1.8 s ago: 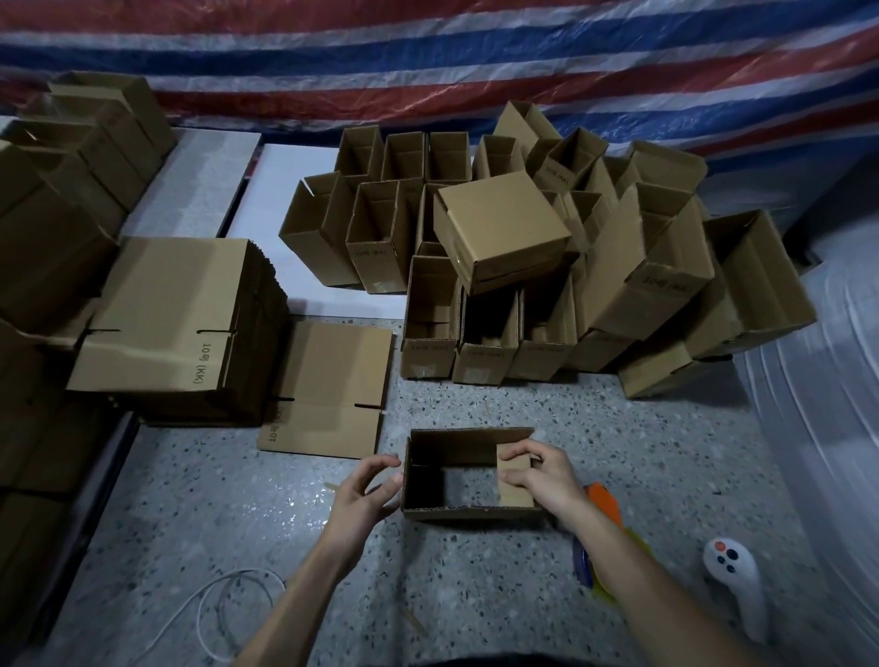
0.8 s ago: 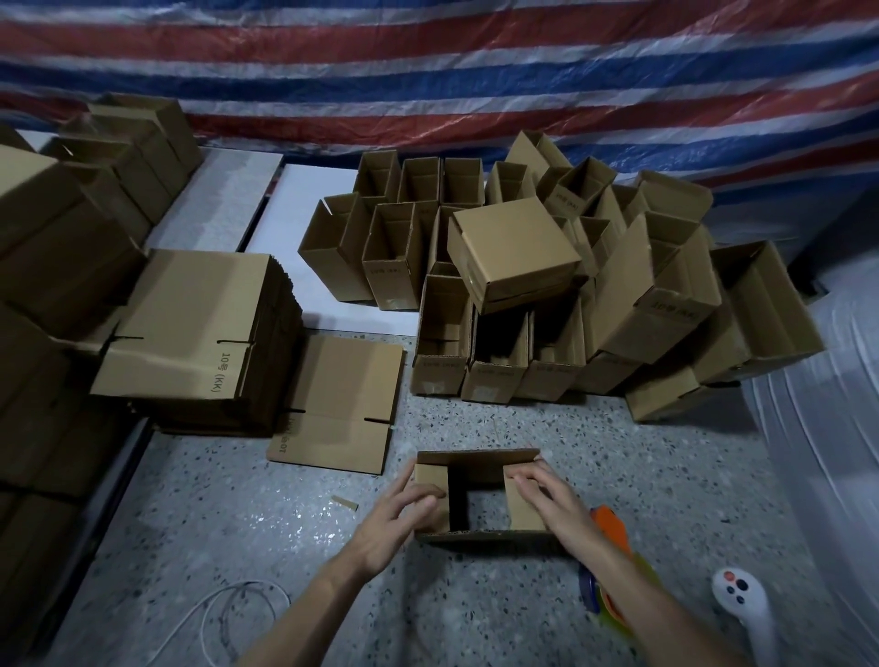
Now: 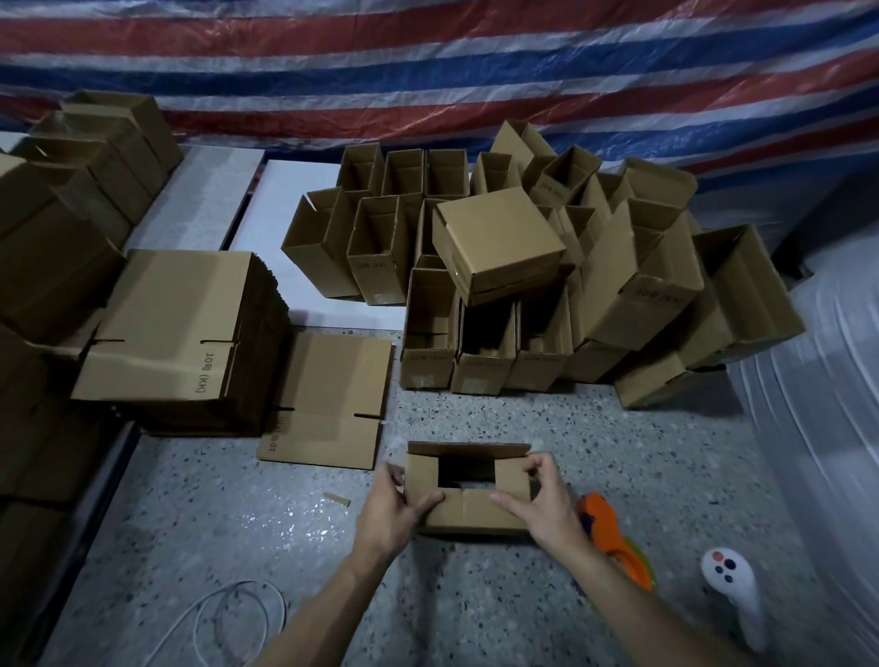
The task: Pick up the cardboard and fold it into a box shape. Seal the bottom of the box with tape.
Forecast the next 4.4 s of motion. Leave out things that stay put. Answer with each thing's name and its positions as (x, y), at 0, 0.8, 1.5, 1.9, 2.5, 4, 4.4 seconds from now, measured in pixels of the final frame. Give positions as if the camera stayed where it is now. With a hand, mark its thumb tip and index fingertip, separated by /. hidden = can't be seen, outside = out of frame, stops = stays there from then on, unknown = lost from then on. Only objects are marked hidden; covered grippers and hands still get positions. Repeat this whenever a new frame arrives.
small brown cardboard box: (468, 491) (465, 495) (471, 493) (471, 494) (478, 517) (441, 498) (434, 503)
blue and orange tape dispenser: (613, 547) (613, 547) (602, 547) (595, 515) (446, 473) (467, 491) (459, 486)
left hand: (442, 492)/(409, 482) (437, 505)/(426, 470) (444, 523)/(424, 469) (446, 523)/(425, 467) (442, 520)/(428, 477) (395, 502)/(399, 499) (397, 488)/(400, 477)
right hand: (487, 498)/(518, 470) (492, 516)/(493, 492) (570, 569)/(600, 572) (600, 516)/(598, 540) (469, 445)/(494, 467) (488, 476)/(511, 497) (482, 469)/(498, 491)

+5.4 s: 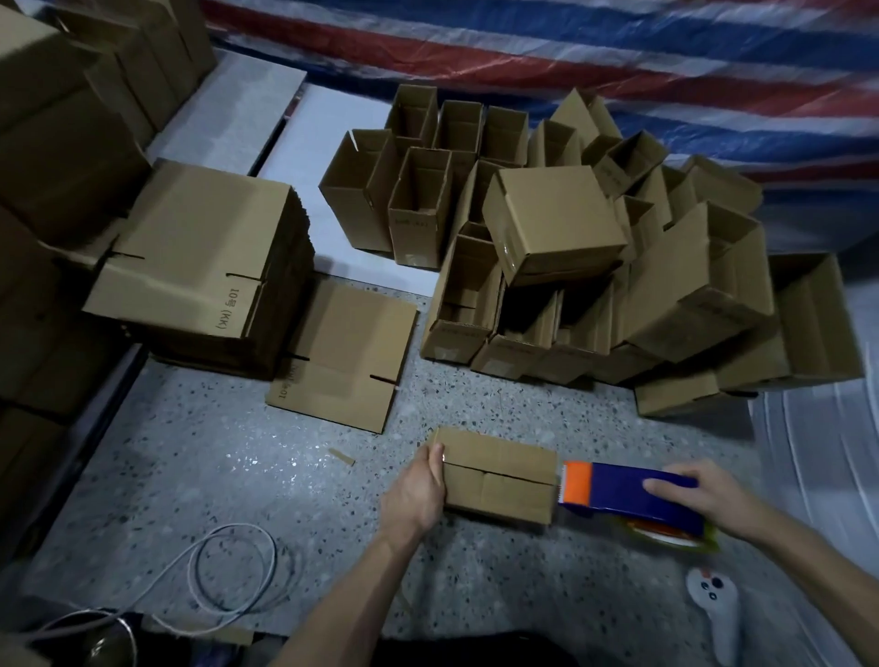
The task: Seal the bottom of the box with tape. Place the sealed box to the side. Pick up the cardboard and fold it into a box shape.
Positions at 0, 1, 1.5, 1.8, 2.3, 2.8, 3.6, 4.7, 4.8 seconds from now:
small brown cardboard box: (496, 476) (492, 476) (489, 476) (487, 475) (484, 474) (468, 469) (581, 97) (573, 168) (573, 168)
blue and orange tape dispenser: (635, 498) (584, 489) (574, 519) (569, 554) (567, 535) stops
left hand: (439, 440)/(441, 454) (435, 442)/(440, 465) (436, 442)/(438, 458) (434, 441)/(433, 455) (437, 440)/(435, 458) (445, 428)/(425, 467) (556, 197)/(626, 85) (348, 399)/(293, 389) (327, 403)/(273, 390)
right hand: (643, 482)/(655, 508) (589, 454)/(618, 490) (581, 513)/(592, 536) (542, 568)/(578, 545) (543, 447)/(542, 457) (520, 465)/(525, 444) (651, 126)/(736, 118) (435, 392)/(435, 382) (409, 409)/(413, 398)

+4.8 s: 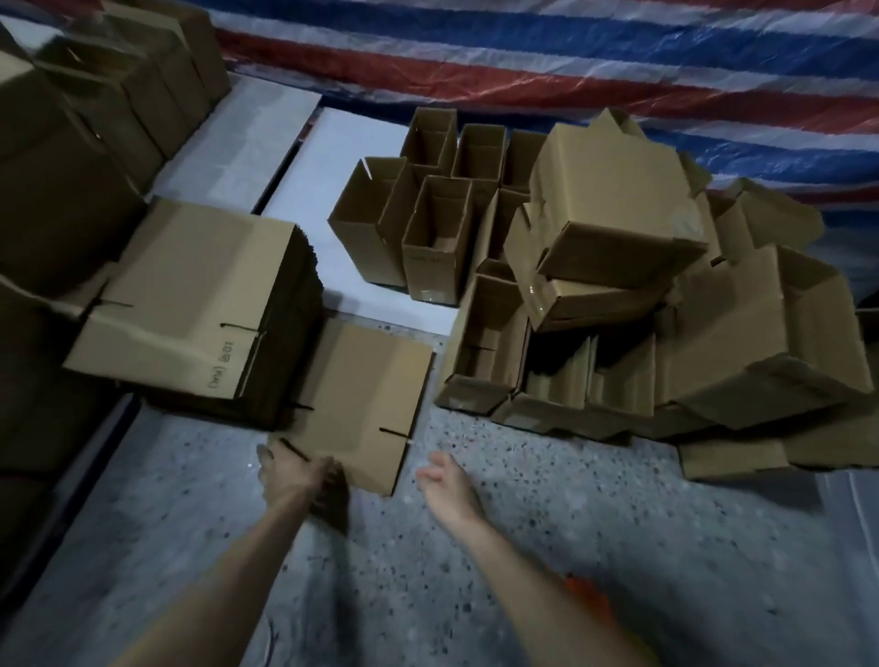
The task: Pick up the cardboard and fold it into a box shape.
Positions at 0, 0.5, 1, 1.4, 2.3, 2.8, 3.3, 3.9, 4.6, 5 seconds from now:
small brown cardboard box: (357, 403) (369, 404) (388, 497) (466, 554) (484, 570) (459, 562) (450, 561) (460, 568) (458, 575) (466, 566)
left hand: (331, 461)/(274, 444) (325, 447)/(293, 445) (466, 526)/(459, 509) (411, 538)/(401, 505) (464, 642)/(450, 518) (407, 609)/(403, 503) (402, 565)/(395, 504) (396, 562)/(404, 531) (425, 589)/(382, 548) (414, 580)/(415, 568)
right hand: (421, 475)/(426, 458) (382, 471)/(430, 437) (457, 546)/(447, 524) (512, 576)/(527, 558) (591, 565)/(566, 550) (539, 584)/(546, 560) (520, 578)/(516, 562) (500, 565)/(527, 529) (518, 582)/(541, 582) (524, 572)/(522, 575)

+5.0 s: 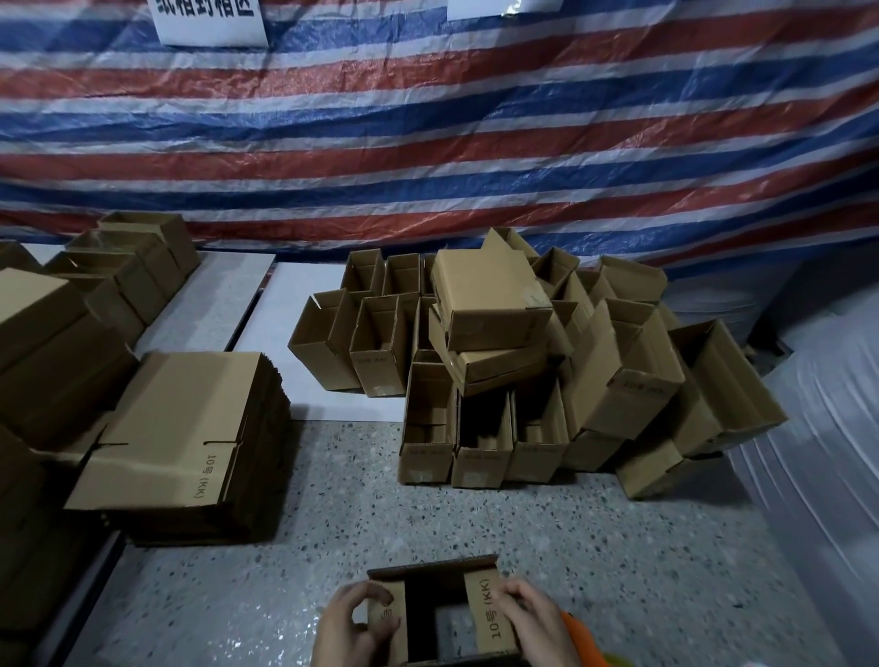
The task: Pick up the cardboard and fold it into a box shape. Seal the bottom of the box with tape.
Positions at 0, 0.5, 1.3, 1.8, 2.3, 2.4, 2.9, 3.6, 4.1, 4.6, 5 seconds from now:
small brown cardboard box: (441, 613) (439, 608) (447, 607) (442, 613) (447, 614) (446, 615) (444, 617) (445, 647) (408, 647) stops
blue and orange tape dispenser: (584, 644) (584, 644) (584, 644) (584, 644) (584, 644) outside (559, 652) (336, 658) (318, 626) (273, 616) (300, 616)
left hand: (394, 634)/(392, 618) (391, 628)/(384, 600) (406, 598)/(372, 533) (401, 639)/(396, 589) (438, 650)/(412, 576) (439, 650)/(412, 575) (437, 653)/(409, 582) (413, 633)/(424, 611) (394, 600)/(402, 608) (379, 595)/(378, 597) (355, 630)/(360, 626)
right hand: (486, 598)/(486, 602) (468, 633)/(475, 587) (473, 602)/(506, 526) (476, 624)/(477, 592) (521, 634)/(534, 607) outside/(587, 659) (577, 633)/(581, 643) (466, 572)/(481, 597) (472, 575)/(491, 602) (455, 575)/(481, 597) (467, 580)/(496, 603)

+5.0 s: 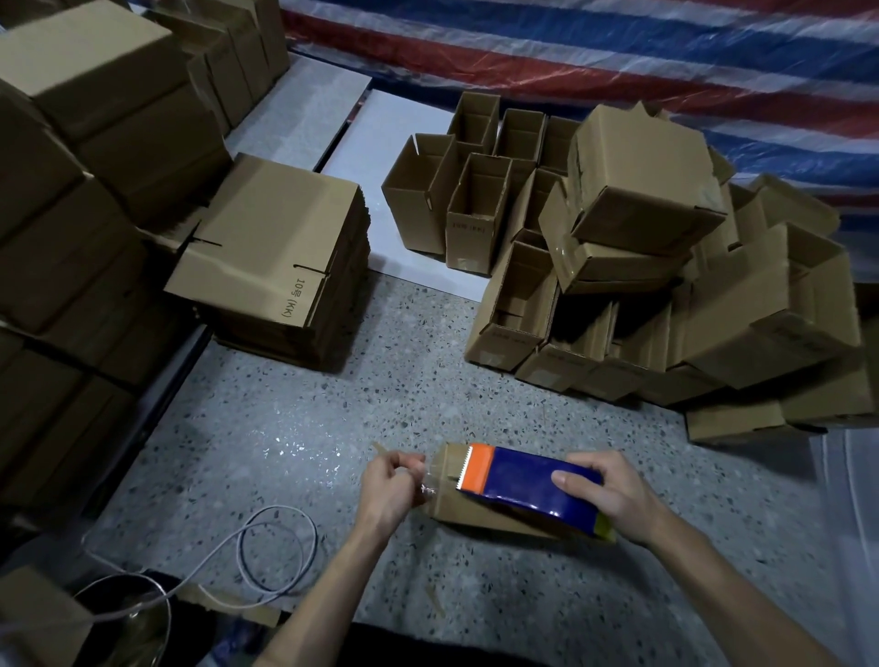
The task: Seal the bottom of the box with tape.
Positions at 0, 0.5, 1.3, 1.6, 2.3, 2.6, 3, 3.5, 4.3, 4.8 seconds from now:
small brown cardboard box: (483, 506) (483, 506) (483, 506) (493, 516) (525, 497) (539, 490) (539, 489) (545, 487) (543, 492) (534, 505)
blue and orange tape dispenser: (533, 488) (513, 491) (512, 488) (517, 487) (571, 501) (605, 513) (678, 526) (602, 512) (598, 540) (605, 547)
left hand: (416, 473)/(422, 472) (396, 490)/(400, 484) (444, 469)/(440, 494) (445, 474)/(433, 485) (475, 444)/(461, 449) (481, 443)/(464, 452) (480, 449)/(465, 460) (484, 443)/(466, 456) (483, 443)/(465, 457) (476, 452)/(447, 463)
right hand: (553, 472)/(568, 498) (529, 476)/(555, 500) (522, 464)/(552, 491) (522, 460)/(550, 490) (587, 481)/(620, 507) (629, 488)/(651, 519) (705, 496)/(723, 533) (616, 476)/(654, 500) (584, 558)/(610, 555) (587, 493)/(603, 496)

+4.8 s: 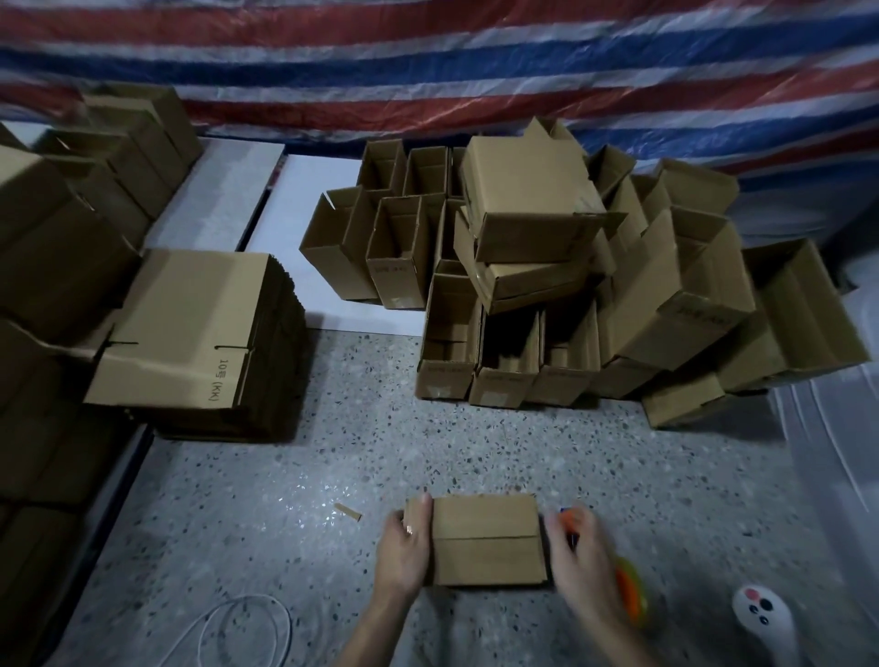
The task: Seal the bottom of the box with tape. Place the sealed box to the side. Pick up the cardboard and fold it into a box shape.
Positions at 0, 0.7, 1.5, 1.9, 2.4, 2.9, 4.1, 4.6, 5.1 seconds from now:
small brown cardboard box: (485, 539) (446, 543) (339, 388) (369, 351) (397, 316) stops
flattened cardboard box: (181, 327) (181, 327) (181, 327) (181, 327) (181, 327) (181, 327) (380, 493) (440, 564) (438, 548)
left hand: (428, 494)/(408, 510) (401, 508)/(412, 552) (375, 428)/(305, 402) (388, 414)/(329, 383) (394, 382)/(357, 346) (256, 377)/(226, 347) (287, 436)/(268, 429) (382, 505)/(362, 490) (374, 507)/(356, 502)
right hand: (544, 511)/(568, 507) (493, 496)/(488, 489) (362, 420)/(379, 390) (394, 432)/(400, 412) (443, 477)/(441, 467) (422, 485)/(418, 481) (443, 464)/(476, 414) (479, 544)/(503, 525) (501, 564)/(509, 507)

